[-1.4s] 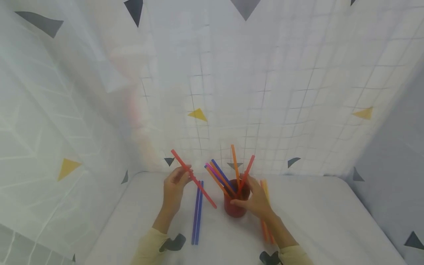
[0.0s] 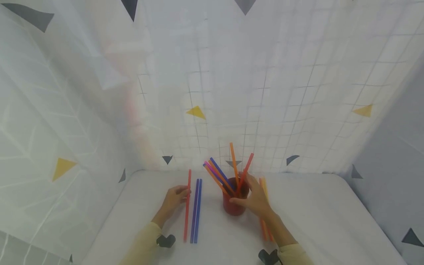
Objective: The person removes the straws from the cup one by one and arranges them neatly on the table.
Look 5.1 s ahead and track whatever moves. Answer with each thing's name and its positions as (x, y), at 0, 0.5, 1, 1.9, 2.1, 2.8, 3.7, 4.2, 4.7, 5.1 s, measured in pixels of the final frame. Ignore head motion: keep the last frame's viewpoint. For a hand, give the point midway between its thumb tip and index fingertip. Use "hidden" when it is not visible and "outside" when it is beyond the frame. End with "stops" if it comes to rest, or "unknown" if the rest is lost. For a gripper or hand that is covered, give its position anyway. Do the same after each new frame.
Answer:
orange straw: (219, 185) (219, 185) (219, 185) (219, 185) (219, 185) (219, 185) (220, 186) (220, 185) (219, 183) (216, 175)
left hand: (194, 189) (195, 192) (196, 194) (196, 195) (196, 194) (210, 181) (225, 186) (227, 184) (225, 181) (223, 173)

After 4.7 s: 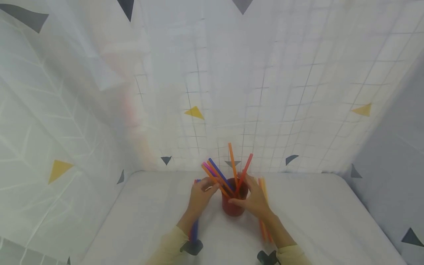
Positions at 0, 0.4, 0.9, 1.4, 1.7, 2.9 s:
orange straw: (218, 183) (215, 176) (204, 169) (192, 174) (190, 181) (184, 196)
left hand: (224, 182) (221, 173) (207, 163) (196, 164) (194, 169) (189, 182)

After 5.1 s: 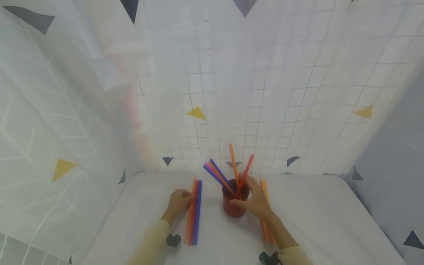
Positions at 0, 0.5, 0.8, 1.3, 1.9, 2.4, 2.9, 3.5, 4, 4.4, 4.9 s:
blue straw: (221, 183) (221, 183) (221, 183) (221, 183) (220, 183) (220, 183) (217, 180) (205, 166) (190, 162) (188, 174) (185, 189)
left hand: (196, 197) (196, 193) (200, 185) (213, 179) (223, 180) (223, 181) (220, 176) (207, 162) (193, 153) (192, 162) (191, 174)

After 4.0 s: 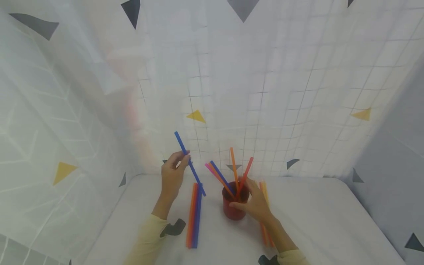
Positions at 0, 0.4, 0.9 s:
blue straw: (190, 164) (188, 175) (185, 191)
left hand: (193, 155) (192, 164) (191, 176)

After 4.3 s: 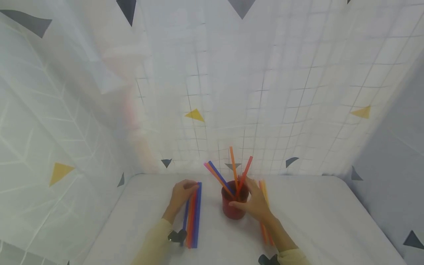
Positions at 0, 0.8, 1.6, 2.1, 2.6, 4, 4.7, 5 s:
orange straw: (221, 184) (221, 184) (220, 186) (219, 185) (218, 184) (192, 165) (181, 173) (177, 178)
left hand: (201, 184) (221, 182) (227, 182) (226, 182) (225, 184) (195, 159) (185, 165) (183, 169)

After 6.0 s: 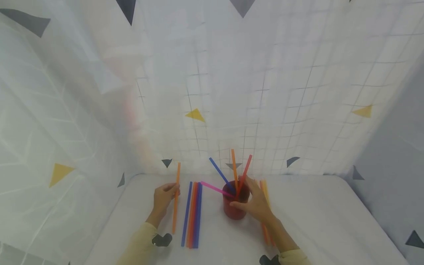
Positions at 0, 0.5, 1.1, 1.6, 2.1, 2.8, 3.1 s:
orange straw: (176, 198) (178, 203) (179, 208) (181, 211) (183, 211) (188, 214) (188, 215)
left hand: (182, 185) (184, 189) (185, 194) (188, 198) (190, 199) (191, 203) (191, 202)

